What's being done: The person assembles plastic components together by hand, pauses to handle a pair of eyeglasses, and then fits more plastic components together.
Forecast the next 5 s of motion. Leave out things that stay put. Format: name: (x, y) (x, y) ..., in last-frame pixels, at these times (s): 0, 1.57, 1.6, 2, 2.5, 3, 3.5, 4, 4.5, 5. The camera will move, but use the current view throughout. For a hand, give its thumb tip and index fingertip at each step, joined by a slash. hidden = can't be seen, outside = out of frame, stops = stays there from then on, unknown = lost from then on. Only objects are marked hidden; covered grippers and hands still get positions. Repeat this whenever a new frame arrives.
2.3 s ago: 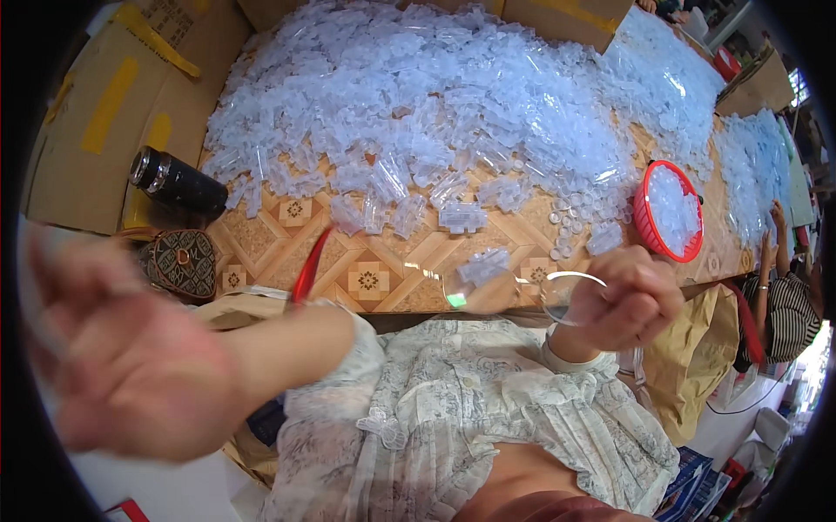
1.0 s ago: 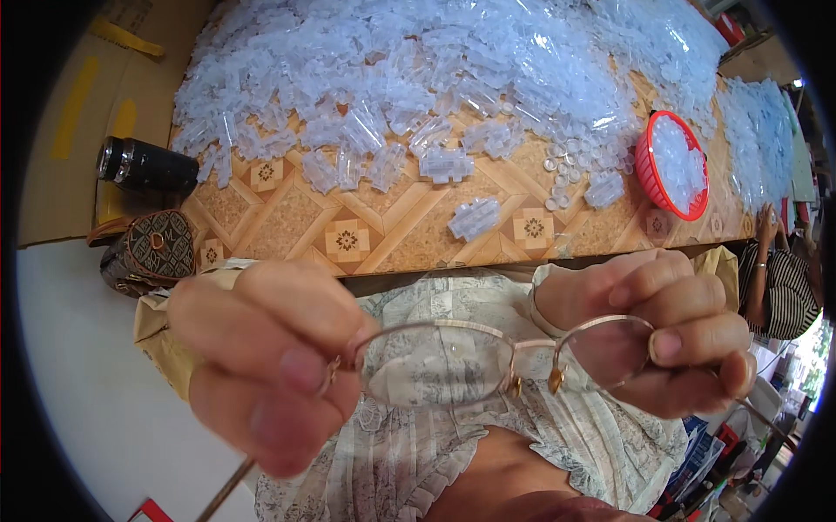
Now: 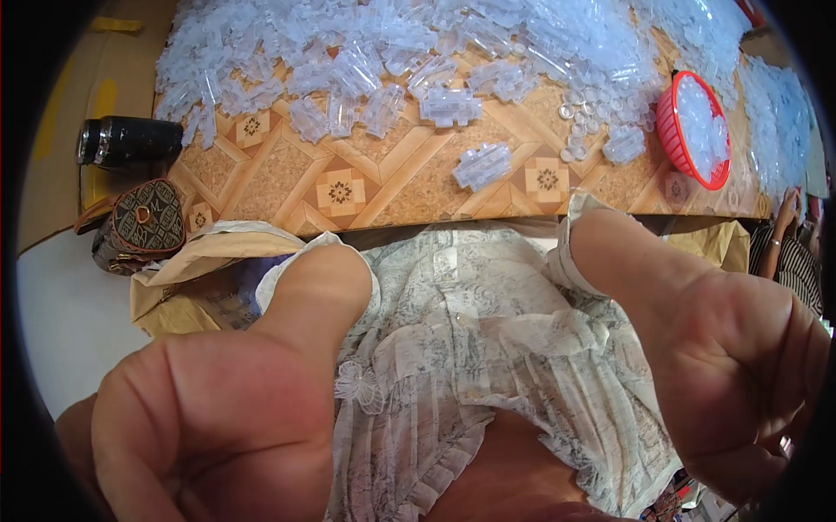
clear plastic half shell: hidden hidden hidden hidden hidden (393, 20) (368, 9) (347, 10) (385, 33) (401, 35)
clear plastic half shell: hidden hidden hidden hidden (433, 76) (433, 76) (433, 76) (436, 75) (448, 46) (450, 43)

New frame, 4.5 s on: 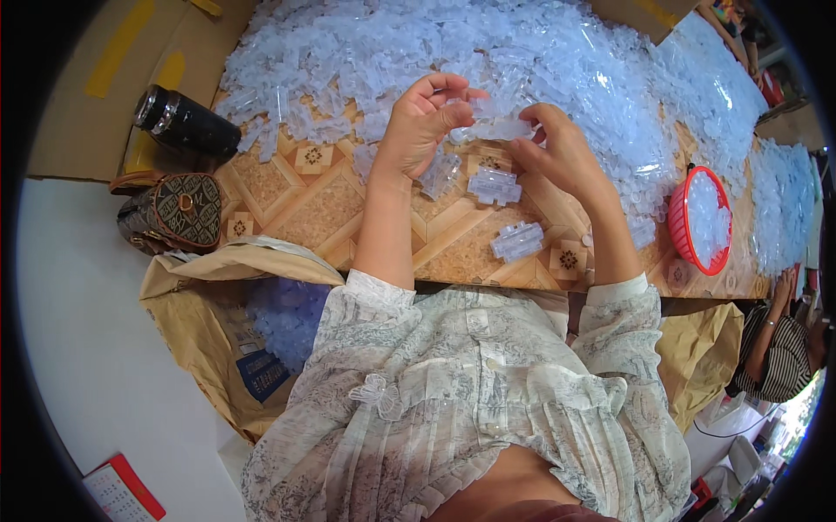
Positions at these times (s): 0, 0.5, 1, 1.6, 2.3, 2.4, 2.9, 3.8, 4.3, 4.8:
clear plastic half shell: (460, 107) (473, 113) (481, 119) (456, 100) (458, 101) (460, 100) (461, 98) (462, 95) (452, 91) (452, 92)
clear plastic half shell: (504, 128) (512, 130) (511, 133) (546, 113) hidden hidden hidden hidden hidden hidden
clear plastic half shell: hidden hidden hidden hidden hidden hidden (528, 55) (485, 66) (469, 90) (491, 76)
left hand: (464, 103)/(463, 83) (477, 107)/(487, 98) (467, 91)/(489, 90) (431, 83)/(449, 74) (437, 87)/(449, 76) (438, 86)/(453, 76) (434, 82)/(451, 75) (440, 84)/(451, 73) (439, 84)/(440, 65) (430, 80)/(435, 65)
right hand: (519, 144)/(525, 118) (528, 129)/(525, 108) (515, 125)/(511, 110) (554, 113)/(560, 104) (520, 70)/(517, 49) (525, 72)/(523, 53) (539, 61)/(532, 42) (500, 72)/(508, 64) (475, 108)/(472, 70) (501, 93)/(503, 59)

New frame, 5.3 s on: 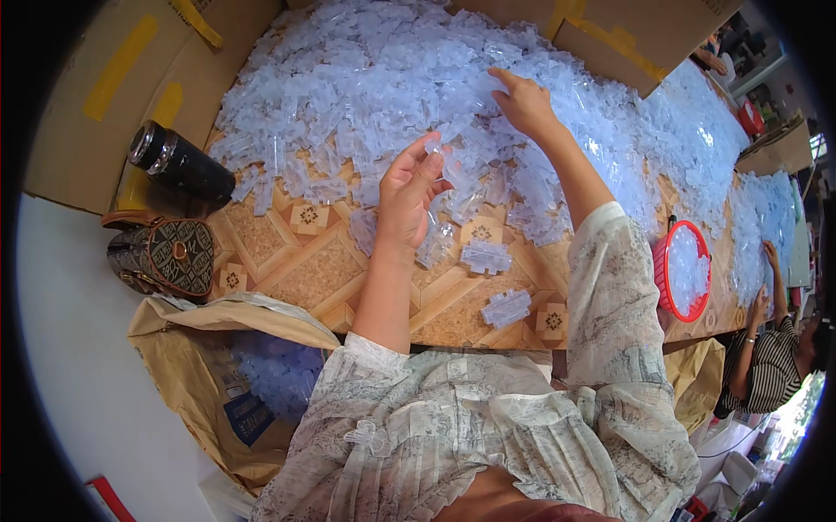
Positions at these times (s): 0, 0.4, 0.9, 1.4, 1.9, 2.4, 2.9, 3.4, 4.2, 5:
clear plastic half shell: (447, 164) (456, 162) (456, 168) (468, 178) (474, 176) (481, 185) (477, 191) (446, 174) (481, 197) (481, 206)
clear plastic half shell: (490, 86) (492, 109) (470, 163) (479, 174) (482, 174) (487, 185) (481, 192) (450, 175) (484, 197) (485, 206)
small clear plastic ring: hidden hidden hidden hidden hidden hidden hidden (581, 249) (488, 204) hidden
left hand: (431, 154)/(434, 136) (432, 151)/(439, 135) (448, 161)/(449, 138) (472, 183)/(464, 142) (479, 190)/(469, 146) (468, 174)/(466, 151) (464, 183)/(468, 161) (417, 151)/(444, 146) (451, 155)/(483, 170) (458, 169)/(476, 181)
right hand: (492, 95)/(491, 71) (489, 125)/(481, 95) (472, 176)/(471, 140) (480, 198)/(489, 158) (481, 204)/(490, 166) (481, 206)/(499, 163) (471, 213)/(489, 183) (586, 251)/(587, 246) (539, 213)/(542, 200) (504, 221)/(504, 210)

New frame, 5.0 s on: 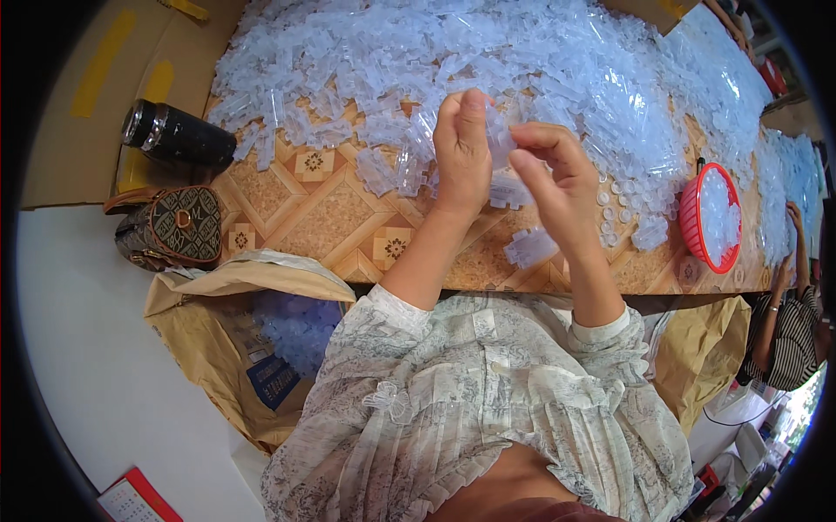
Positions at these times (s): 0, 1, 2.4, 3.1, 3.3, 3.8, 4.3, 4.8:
assembled translucent plastic block: (508, 191) hidden (539, 179) (557, 161) (545, 151) (429, 161) hidden hidden
assembled translucent plastic block: (530, 247) (530, 247) (578, 189) (580, 174) (568, 167) (455, 175) hidden hidden
clear plastic half shell: (496, 134) (508, 156) (504, 187) (513, 219) (508, 217) (433, 254) hidden hidden
clear plastic half shell: (500, 134) (513, 157) hidden (515, 221) (511, 218) (436, 255) hidden hidden
left hand: (467, 95)/(489, 109) (503, 137)/(503, 128) (518, 189)/(514, 168) (538, 175)/(549, 161) (527, 163)/(546, 154) (426, 179)/(418, 156) (257, 261)/(218, 257) (458, 132)/(410, 106)
right hand: (523, 149)/(522, 138) (526, 101)/(490, 129) (584, 208)/(593, 180) (577, 194)/(600, 181) (564, 201)/(590, 189) (513, 220)/(521, 190) (521, 175)/(524, 163) (500, 114)/(501, 91)

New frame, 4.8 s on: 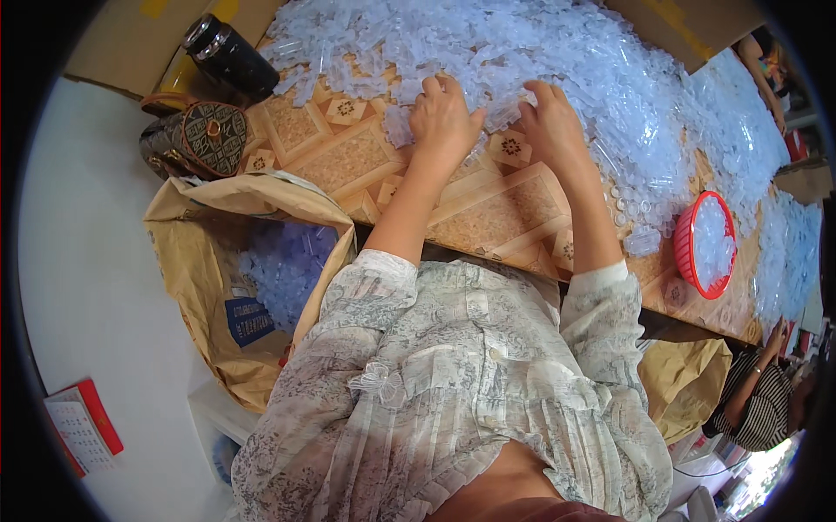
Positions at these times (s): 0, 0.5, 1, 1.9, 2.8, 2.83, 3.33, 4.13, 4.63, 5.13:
clear plastic half shell: (451, 104) (454, 97) (510, 118) (508, 125) (491, 113) (489, 112) (488, 105) stops
clear plastic half shell: hidden (515, 91) (536, 141) (525, 136) hidden hidden hidden hidden hidden hidden
left hand: (483, 113)/(447, 82) (453, 82)/(451, 70) (497, 93)/(513, 90) (505, 101)/(513, 95) (478, 90)/(488, 89) (475, 90)/(485, 89) (469, 85)/(483, 84) stops
right hand: (524, 103)/(529, 85) (519, 96)/(528, 76) (552, 119)/(545, 128) (521, 126)/(526, 105) (523, 50)/(511, 24) (523, 48)/(512, 24) (566, 82)/(560, 76) (574, 75)/(563, 59) (556, 71)/(543, 56) (577, 86)/(565, 82)

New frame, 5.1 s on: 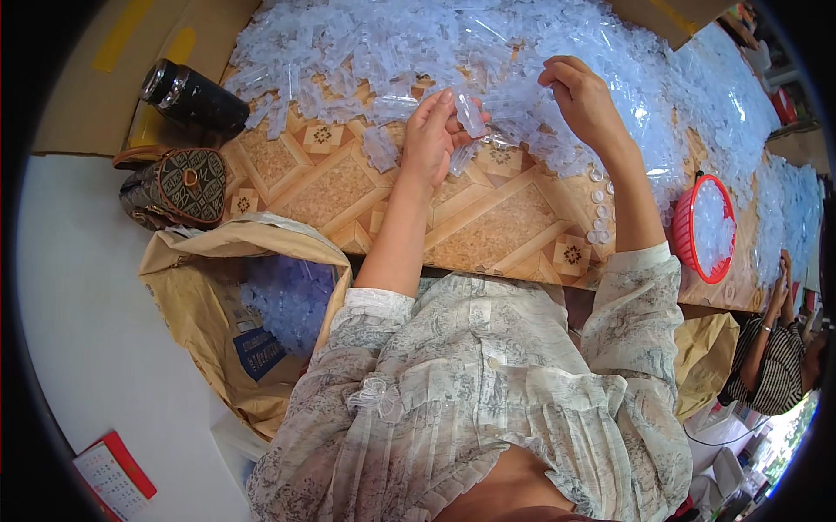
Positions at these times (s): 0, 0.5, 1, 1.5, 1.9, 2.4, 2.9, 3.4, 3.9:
clear plastic half shell: hidden hidden hidden hidden hidden hidden (487, 51) (504, 56) (489, 53)
right hand: (559, 82)/(546, 79) (571, 98)/(567, 90) (544, 109)/(546, 97) (535, 83)/(536, 64) (519, 104)/(510, 72) (520, 85)/(526, 57) (495, 61)/(495, 34) (518, 63)/(512, 47) (532, 67)/(507, 66)

